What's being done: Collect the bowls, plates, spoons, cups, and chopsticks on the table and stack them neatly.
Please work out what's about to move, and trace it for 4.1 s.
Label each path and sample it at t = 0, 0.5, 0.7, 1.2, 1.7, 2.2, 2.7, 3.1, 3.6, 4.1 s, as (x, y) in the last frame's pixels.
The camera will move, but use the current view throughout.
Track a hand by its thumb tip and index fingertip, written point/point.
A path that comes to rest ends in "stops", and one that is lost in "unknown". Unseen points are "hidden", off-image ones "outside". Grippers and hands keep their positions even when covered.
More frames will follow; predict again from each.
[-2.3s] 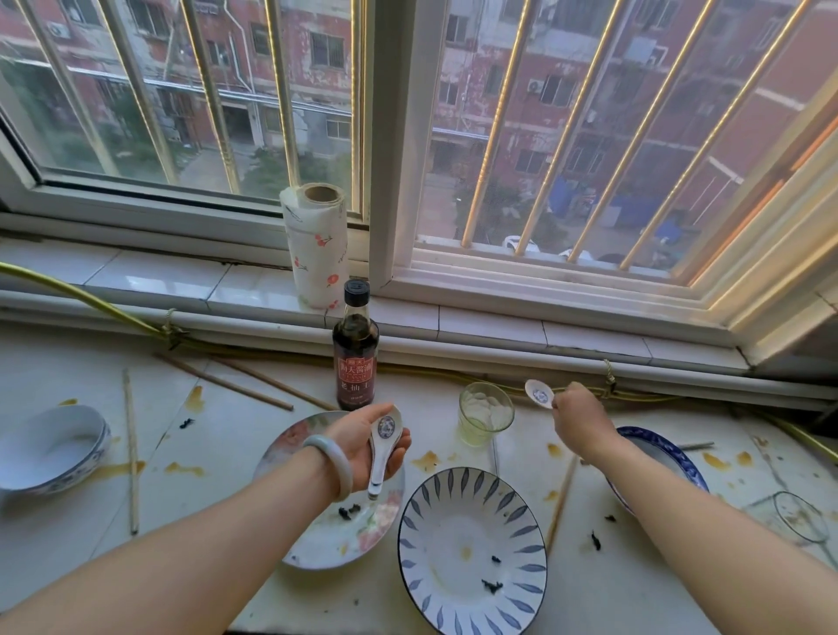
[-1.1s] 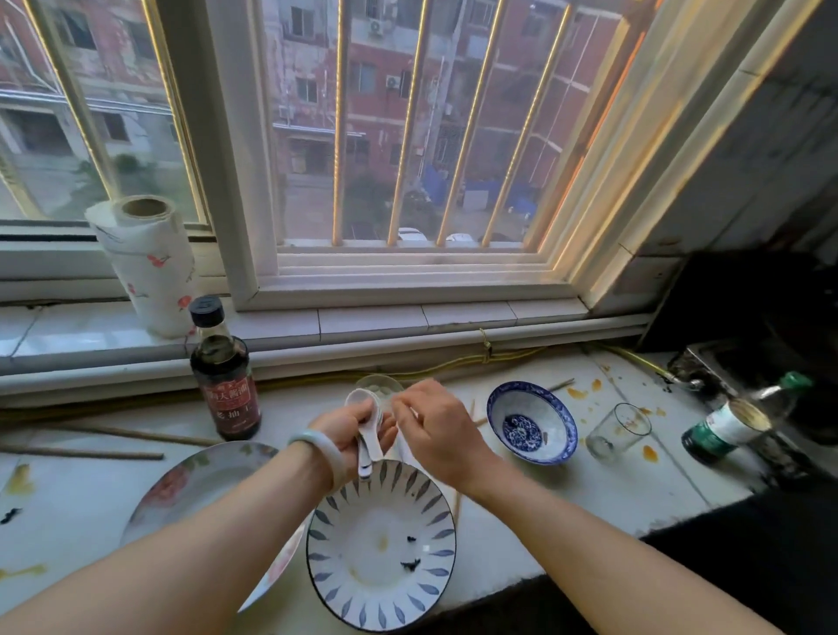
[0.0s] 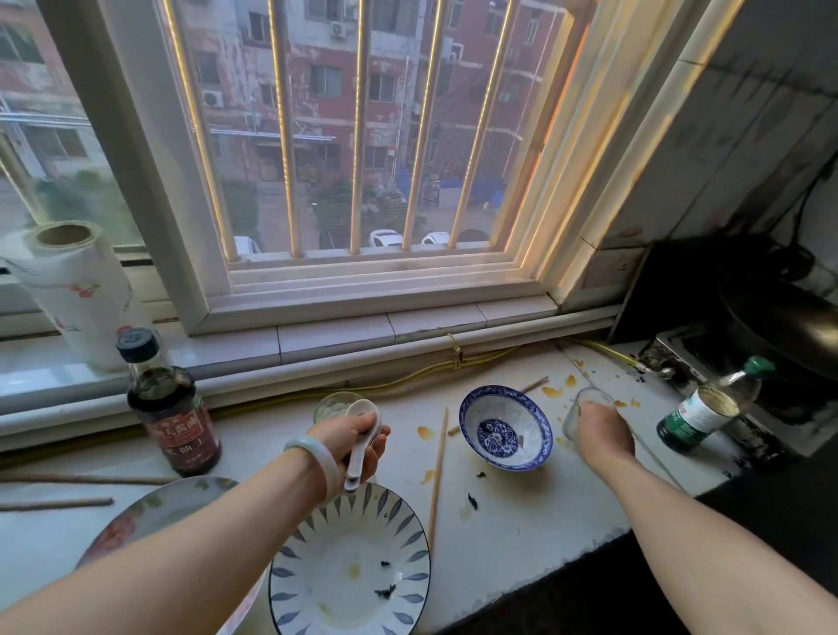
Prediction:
bunch of white ceramic spoons: (360, 443) (287, 441) (256, 449) (231, 472) (221, 479) (215, 481) (203, 492) (163, 520) (64, 569) outside
clear drinking glass: (588, 412) (400, 338) (354, 361) (342, 404) (343, 411) (346, 411) (351, 409) (342, 410) (309, 416) (84, 502)
green-tinted glass cup: (335, 410) (335, 410) (335, 410) (335, 410) (335, 410) (335, 410) (335, 410) (333, 431) (296, 438) (49, 544)
left hand: (378, 416)/(391, 436) (307, 412)/(322, 431) (274, 419)/(289, 437) (250, 440)/(266, 457) (242, 445)/(256, 463) (235, 449)/(250, 465) (225, 458)/(239, 475) (183, 483)/(199, 497) (83, 526)/(104, 542) outside
right hand: (599, 425)/(589, 430) (424, 347)/(413, 354) (376, 365)/(364, 371) (361, 404)/(357, 417) (359, 416)/(351, 432) (351, 419)/(342, 415) (382, 411)/(392, 400) (364, 432)/(357, 439) (336, 425)/(331, 443) (126, 511)/(122, 535)

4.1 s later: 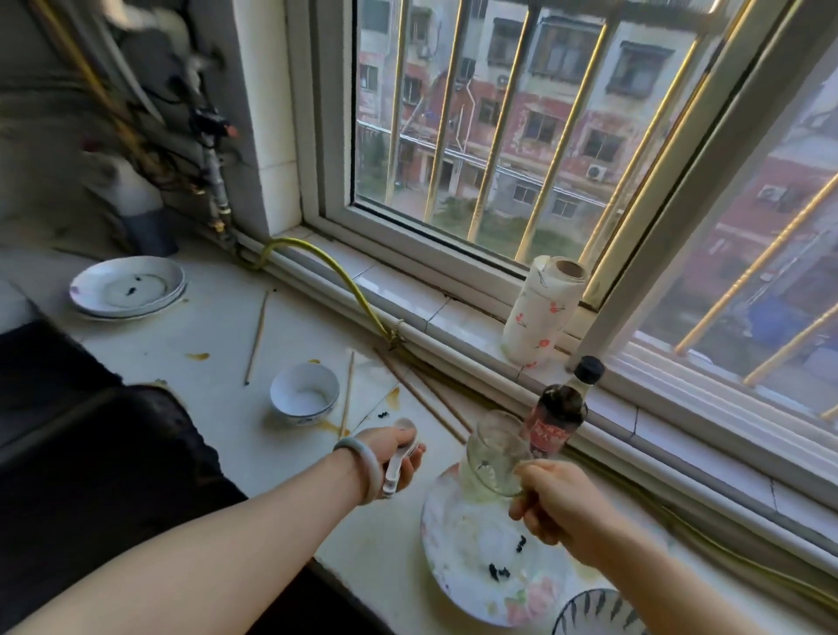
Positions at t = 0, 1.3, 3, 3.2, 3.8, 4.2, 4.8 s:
bunch of white ceramic spoons: (398, 457) (244, 379) hidden (251, 384) (142, 303) (76, 267) (87, 272)
clear drinking glass: (499, 445) (311, 365) hidden (305, 360) (202, 277) (126, 239) (136, 249)
green-tinted glass cup: (498, 462) (312, 379) hidden (308, 372) (206, 290) (132, 252) (144, 262)
small white bowl: (305, 391) (305, 391) hidden (298, 384) (196, 304) (122, 263) (138, 274)
left hand: (417, 436)/(422, 454) (256, 359)/(261, 373) unknown
right hand: (524, 475)/(511, 488) (334, 391)/(324, 396) unknown

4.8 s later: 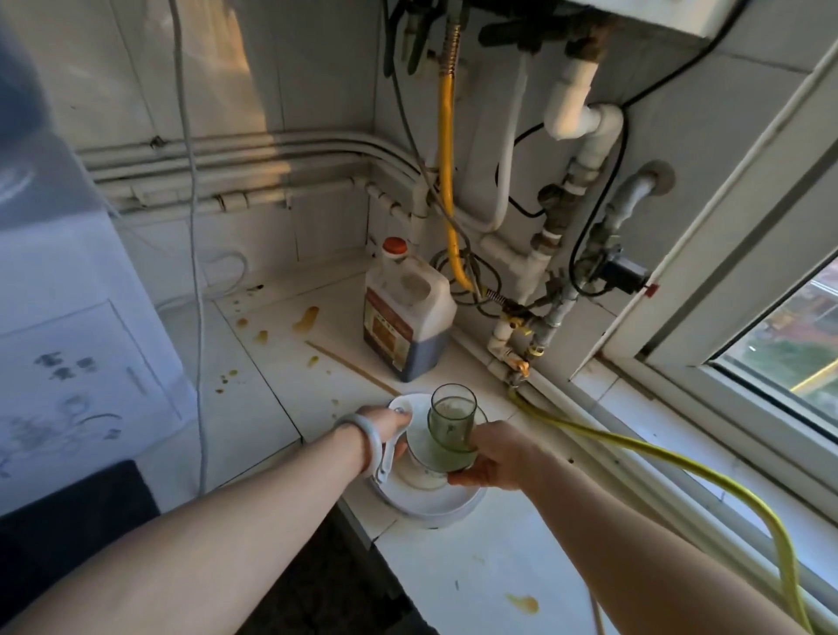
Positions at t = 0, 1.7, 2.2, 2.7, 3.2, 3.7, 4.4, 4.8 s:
bunch of white ceramic spoons: (392, 439) (406, 460) (398, 453) stops
bundle of wooden chopsticks: (352, 368) (352, 368) (352, 368) (352, 368) (348, 365) (332, 346) (576, 548) outside
wooden chopstick: (596, 613) (596, 613) (596, 613) (596, 613) (596, 613) (596, 613) (591, 598) outside
left hand: (406, 410)/(406, 432) (403, 439)/(390, 418) (370, 377)/(365, 388) (356, 386)/(351, 385) (366, 366)/(347, 371) (330, 335)/(336, 340) (566, 531)/(562, 515) outside
right hand: (465, 448)/(461, 446) (487, 430)/(472, 433) (509, 413)/(496, 413) (527, 405)/(514, 400) (565, 450)/(553, 445) (579, 492)/(570, 487) (599, 630)/outside outside

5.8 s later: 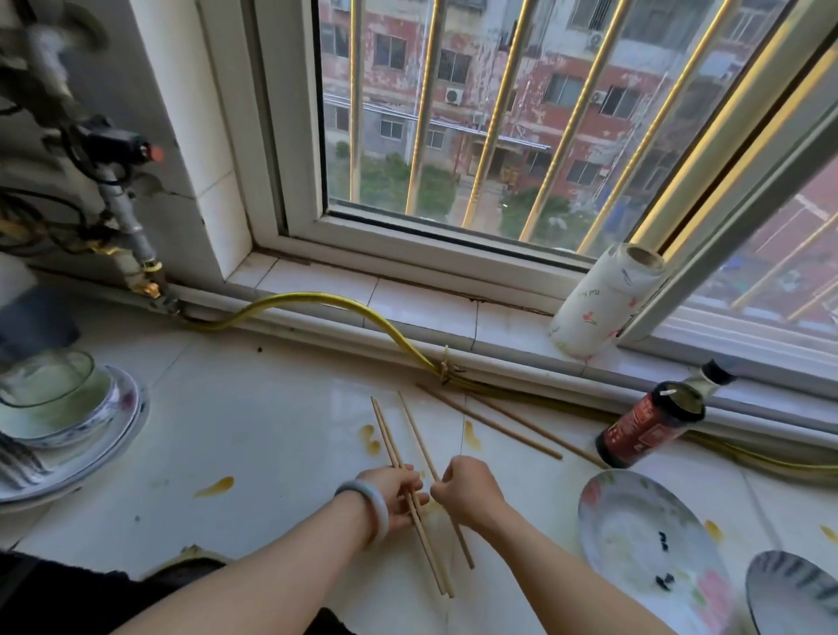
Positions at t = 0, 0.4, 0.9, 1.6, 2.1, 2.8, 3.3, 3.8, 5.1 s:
bundle of wooden chopsticks: (411, 496) (417, 479) (392, 470) (429, 474) (449, 491) (652, 584) outside outside outside
pair of wooden chopsticks: (513, 426) (513, 426) (501, 432) (459, 453) (474, 505) hidden hidden hidden hidden
left hand: (418, 479)/(418, 473) (428, 472)/(428, 459) (400, 461)/(401, 453) (439, 454)/(443, 463) (453, 469)/(462, 471) (648, 546)/(661, 553) outside outside outside/(831, 518)
right hand: (438, 486)/(445, 495) (458, 458)/(455, 462) (522, 445)/(511, 434) (464, 458)/(462, 455) (467, 489)/(468, 491) (659, 544)/(638, 530) outside outside outside

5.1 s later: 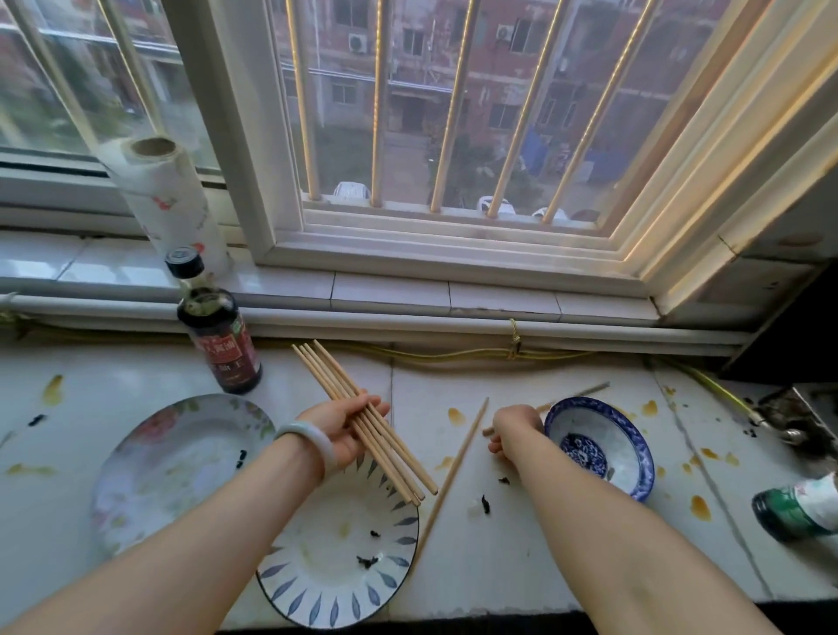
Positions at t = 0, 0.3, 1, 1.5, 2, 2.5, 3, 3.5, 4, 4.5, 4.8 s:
blue patterned bowl: (600, 448) (600, 448) (600, 448) (600, 448) (600, 448) (600, 448) (600, 448) (600, 448) (552, 415) (372, 453) (361, 488)
bundle of wooden chopsticks: (364, 422) (366, 420) (354, 431) (361, 436) (371, 446) (377, 452) (391, 459) (423, 465) (364, 460) (210, 504) (201, 543)
wooden chopstick: (453, 473) (453, 473) (451, 461) (448, 485) (465, 492) (460, 480) hidden hidden hidden hidden hidden
wooden chopstick: (545, 408) (480, 428) (469, 458) (455, 469) (466, 467) (455, 450) hidden hidden hidden hidden hidden
left hand: (372, 402)/(380, 400) (375, 401)/(382, 399) (362, 413)/(370, 412) (367, 416)/(375, 416) (376, 425)/(383, 422) (384, 427)/(393, 435) (411, 427)/(416, 435) (444, 431)/(445, 442) (408, 425)/(400, 438) (257, 473)/(248, 481) (256, 504)/(234, 528)
right hand: (504, 419)/(496, 418) (471, 446)/(466, 460) (443, 459)/(448, 499) (444, 482)/(446, 488) (461, 483)/(465, 482) (450, 474)/(460, 479) (398, 451)/(404, 470) (551, 441)/(522, 454) (536, 467)/(533, 474) (417, 482)/(425, 504) (401, 497)/(417, 520)

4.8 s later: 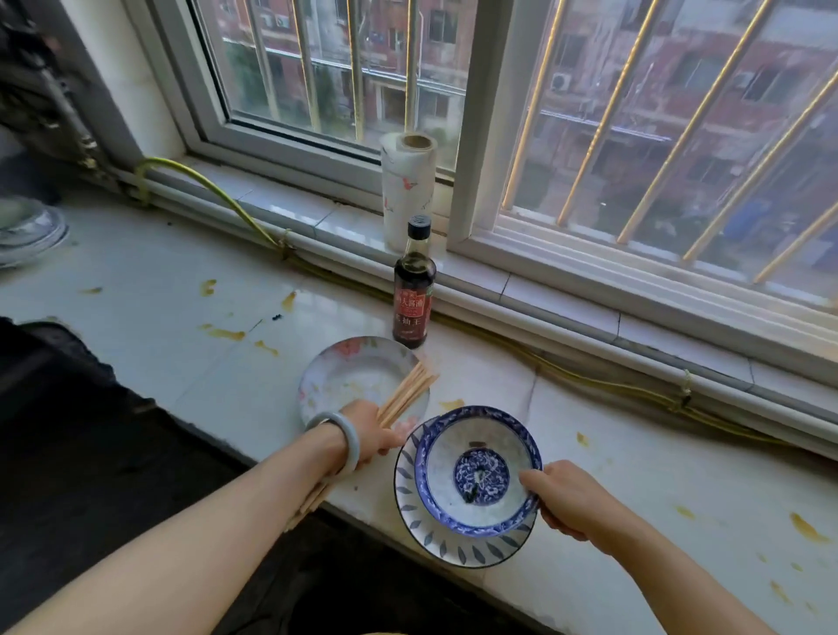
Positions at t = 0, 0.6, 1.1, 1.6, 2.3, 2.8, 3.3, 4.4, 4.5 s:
blue patterned bowl: (478, 470) (478, 477) (473, 482) (436, 408) (377, 373) (375, 382) stops
white plate with blue leaf rim: (465, 495) (465, 495) (463, 495) (419, 423) (356, 378) stops
bundle of wooden chopsticks: (364, 441) (384, 444) (382, 447) (332, 392) (284, 363) (287, 360) (289, 357) (278, 386) (278, 388)
left hand: (409, 431)/(386, 443) (404, 455)/(392, 452) (407, 456)/(395, 454) (359, 386)/(361, 379) (299, 362)/(304, 362) (304, 372)/(303, 368) (312, 367)/(307, 368) (309, 365)/(305, 374) (308, 365)/(305, 376)
right hand: (530, 483)/(543, 507) (523, 473)/(547, 501) (520, 474)/(524, 500) (482, 403)/(485, 427) (415, 369)/(417, 383) (407, 367)/(423, 373) (408, 370)/(418, 375) (408, 378)/(414, 371) (407, 377)/(413, 364)

